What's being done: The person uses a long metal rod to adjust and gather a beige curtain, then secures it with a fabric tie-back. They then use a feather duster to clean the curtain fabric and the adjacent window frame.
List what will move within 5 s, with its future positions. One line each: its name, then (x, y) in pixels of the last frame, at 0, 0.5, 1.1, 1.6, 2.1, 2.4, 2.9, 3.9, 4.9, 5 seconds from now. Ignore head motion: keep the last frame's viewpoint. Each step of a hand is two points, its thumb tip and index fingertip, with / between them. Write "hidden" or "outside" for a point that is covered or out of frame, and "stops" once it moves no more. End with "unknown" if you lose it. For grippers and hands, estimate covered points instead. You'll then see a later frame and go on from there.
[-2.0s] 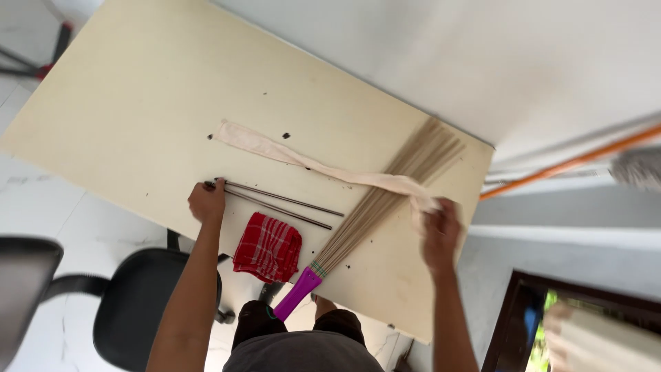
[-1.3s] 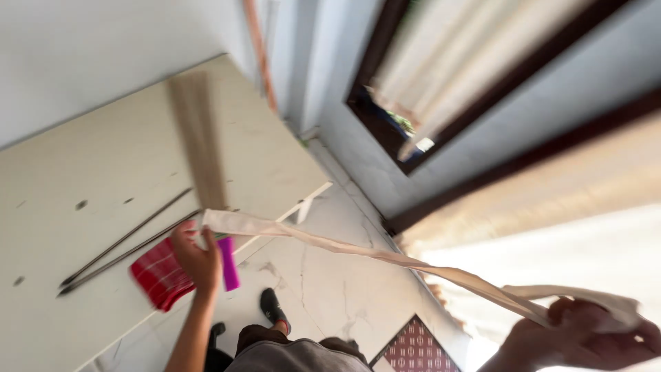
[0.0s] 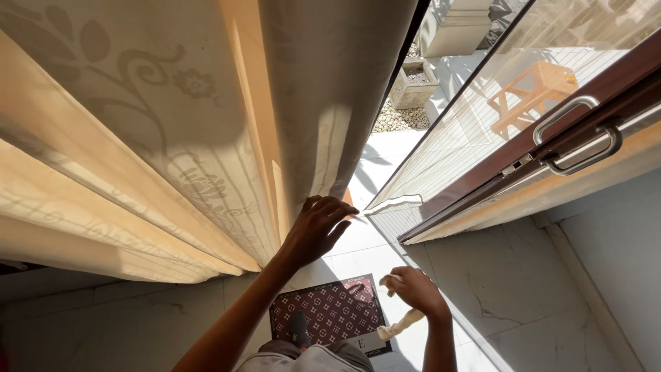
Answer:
beige fabric tie-back: (403, 320) (364, 196) (332, 141) (297, 165) (333, 147) (336, 144) (324, 169) hidden hidden hidden
left hand: (348, 224)/(353, 211) (338, 163)/(337, 150) (319, 146)/(315, 138) (200, 239)/(197, 243) (318, 187)/(304, 178) (320, 155)/(313, 151) (299, 207)/(291, 203) outside outside outside
right hand: (389, 278)/(390, 284) (369, 165)/(367, 154) (345, 150)/(339, 136) (354, 150)/(349, 150) (344, 161)/(340, 157) (346, 156)/(340, 151) (342, 168)/(339, 163) outside outside outside

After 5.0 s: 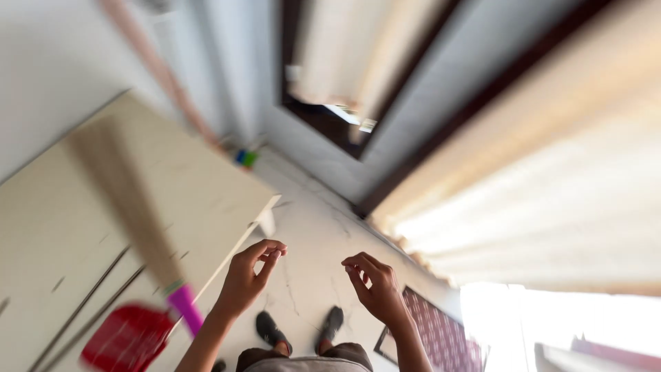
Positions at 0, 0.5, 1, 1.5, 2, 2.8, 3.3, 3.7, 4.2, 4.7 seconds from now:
multicolored feather duster: hidden outside outside outside outside outside outside outside (411, 258) (321, 141)
left hand: (282, 253)/(287, 250) (492, 362)/(494, 364) outside outside outside outside outside outside (359, 251)/(343, 245) (252, 120)/(235, 111)
right hand: (350, 269)/(346, 264) outside outside outside outside outside outside outside (472, 266)/(457, 245) (386, 164)/(378, 156)

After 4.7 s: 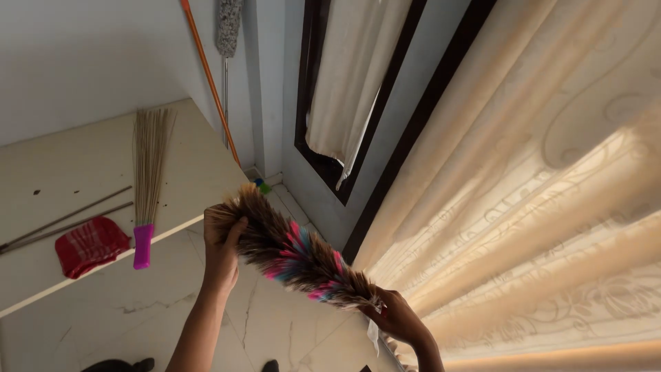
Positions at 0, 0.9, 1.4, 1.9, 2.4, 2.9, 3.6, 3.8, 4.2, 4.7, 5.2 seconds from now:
multicolored feather duster: (299, 258) (360, 7) outside outside outside outside outside outside outside outside outside
short cream floral curtain: (351, 83) (351, 83) (351, 83) outside outside outside outside outside outside outside outside
left hand: (241, 220)/(230, 207) (323, 1)/outside outside outside outside outside outside outside outside outside outside
right hand: (360, 305)/(358, 291) (380, 94)/(377, 106) (398, 24)/(410, 22) outside outside outside outside outside outside outside outside

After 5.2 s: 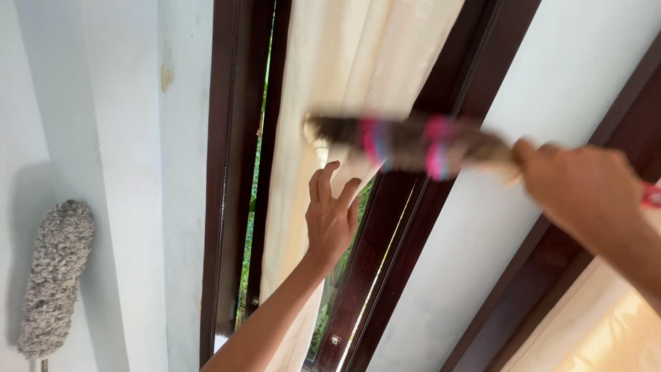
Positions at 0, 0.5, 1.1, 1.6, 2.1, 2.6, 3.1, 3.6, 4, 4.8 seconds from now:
multicolored feather duster: (418, 145) (484, 58) (416, 198) (393, 193) (377, 141) (382, 159) (348, 263) (335, 332) (330, 348) outside
short cream floral curtain: (325, 155) (330, 179) (352, 208) (344, 222) (352, 219) (352, 231) (356, 212) (349, 234) (352, 241) (354, 271)
left hand: (353, 194)/(355, 181) (403, 205)/(396, 187) (437, 253)/(435, 241) (427, 264)/(434, 250) (434, 268)/(435, 254) (444, 315)/(446, 303) (441, 261)/(408, 229) (412, 281)/(402, 272) (390, 301)/(393, 293) (389, 351)/(378, 325)
right hand: (536, 171)/(545, 159) (551, 161)/(555, 148) (518, 223)/(524, 216) (469, 204)/(478, 200) (442, 187)/(447, 188) (439, 220)/(442, 223) (416, 314)/(425, 319) outside outside outside

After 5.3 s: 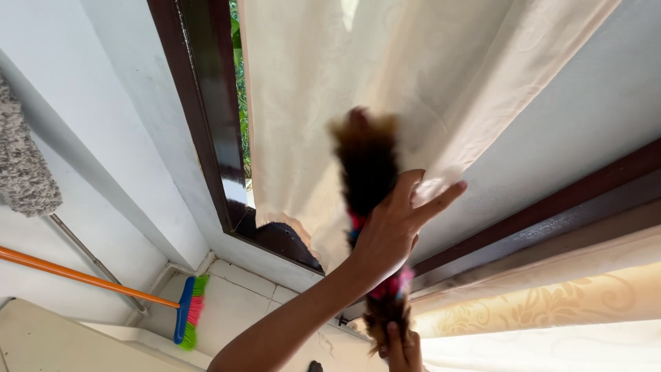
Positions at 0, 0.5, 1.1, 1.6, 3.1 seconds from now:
multicolored feather duster: (370, 196) (368, 196) (338, 208) (324, 214) (324, 271)
short cream floral curtain: (398, 93) (374, 101) (368, 112) (363, 112) (373, 131)
left hand: (411, 209)/(459, 184) (413, 216)/(428, 181) (412, 216)/(416, 176) (412, 223)/(415, 185) (410, 260)/(401, 253)
right hand: (382, 322)/(370, 331) (376, 322)/(369, 302) (347, 309)/(342, 297) (349, 294)/(349, 300) (342, 301)/(337, 303)

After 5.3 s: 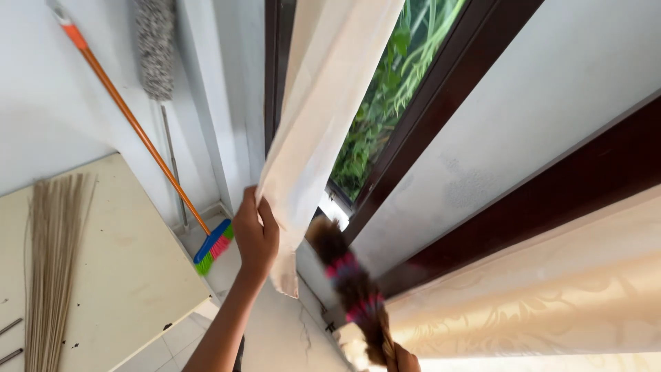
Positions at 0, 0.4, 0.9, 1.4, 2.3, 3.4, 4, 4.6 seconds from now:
multicolored feather duster: hidden (363, 217) (444, 9) hidden hidden outside (386, 124) (283, 166)
short cream floral curtain: (320, 119) (386, 62) outside outside outside outside outside outside
left hand: (265, 199)/(267, 189) (347, 205)/(323, 176) (349, 125)/(354, 114) (371, 130)/(388, 114) (377, 108)/(382, 63) (403, 159)/(419, 111) (315, 109)/(320, 98) (260, 87)/(243, 43)

